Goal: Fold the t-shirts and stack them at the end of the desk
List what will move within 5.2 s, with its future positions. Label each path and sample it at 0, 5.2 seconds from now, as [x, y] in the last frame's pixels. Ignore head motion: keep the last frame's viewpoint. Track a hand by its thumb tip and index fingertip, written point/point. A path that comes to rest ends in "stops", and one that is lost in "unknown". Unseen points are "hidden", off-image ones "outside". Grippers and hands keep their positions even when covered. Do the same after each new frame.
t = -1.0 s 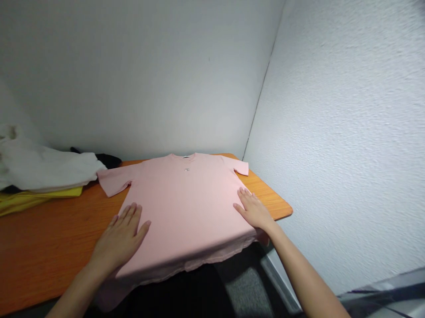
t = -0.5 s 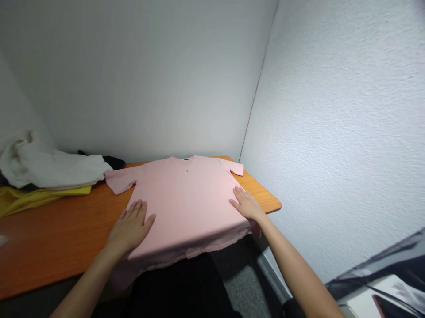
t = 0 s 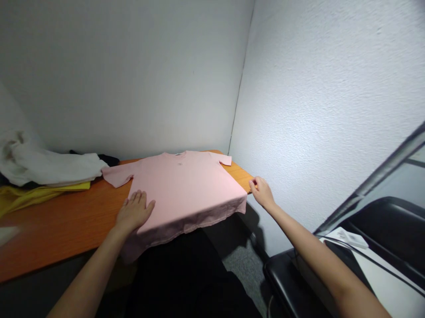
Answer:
pink t-shirt: [183, 194] [149, 185]
left hand: [151, 204]/[143, 194] [155, 254]/[153, 248]
right hand: [250, 182]/[249, 185] [126, 167]/[125, 161]

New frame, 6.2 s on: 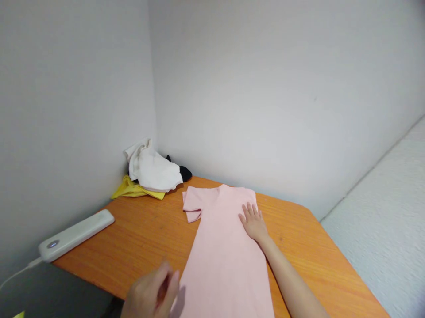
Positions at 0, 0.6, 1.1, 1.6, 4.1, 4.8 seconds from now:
pink t-shirt: [226, 252] [223, 226] [222, 224] [219, 226] [227, 226] [227, 238]
left hand: [178, 274]/[176, 288] [192, 191]/[192, 186] [194, 188]/[194, 187] [185, 194]/[185, 193] [224, 201]/[221, 194] [223, 204]/[221, 195]
right hand: [241, 216]/[244, 206] [240, 216]/[244, 207] [223, 184]/[221, 182] [219, 186]/[221, 183] [200, 219]/[201, 216] [180, 254]/[182, 241]

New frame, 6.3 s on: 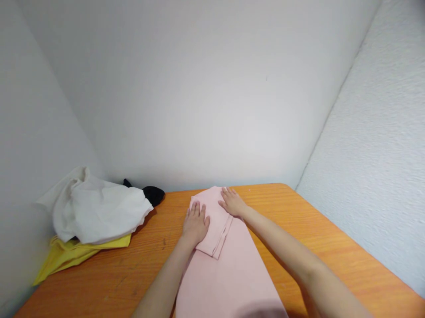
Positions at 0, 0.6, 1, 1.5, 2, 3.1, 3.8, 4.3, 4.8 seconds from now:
pink t-shirt: [222, 261] [222, 261] [222, 261] [222, 261] [222, 261] [222, 261] outside outside outside
left hand: [209, 217]/[204, 207] [209, 216]/[204, 205] [209, 216]/[204, 205] [220, 239]/[218, 224] [210, 306]/[200, 268] outside outside unknown
right hand: [220, 202]/[221, 193] [222, 205]/[222, 192] outside/[233, 272] outside outside/[236, 275] outside unknown

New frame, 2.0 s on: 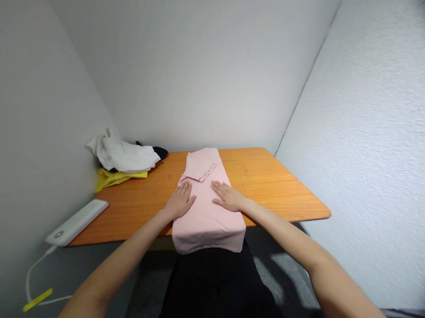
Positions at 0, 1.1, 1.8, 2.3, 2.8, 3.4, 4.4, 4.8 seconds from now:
pink t-shirt: [206, 201] [206, 201] [205, 222] [204, 227] [204, 208] [204, 194] [204, 192] [201, 191]
left hand: [195, 197]/[190, 185] [177, 231]/[193, 229] [173, 264]/[183, 262] unknown
right hand: [212, 203]/[211, 186] [235, 223]/[223, 218] [242, 272]/[227, 262] [270, 287]/[253, 272] unknown

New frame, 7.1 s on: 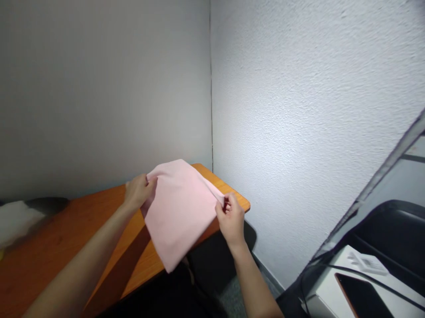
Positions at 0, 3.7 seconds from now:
pink t-shirt: [181, 208] [250, 195]
white t-shirt: [17, 223] [43, 263]
left hand: [156, 179]/[150, 185] outside/[11, 225]

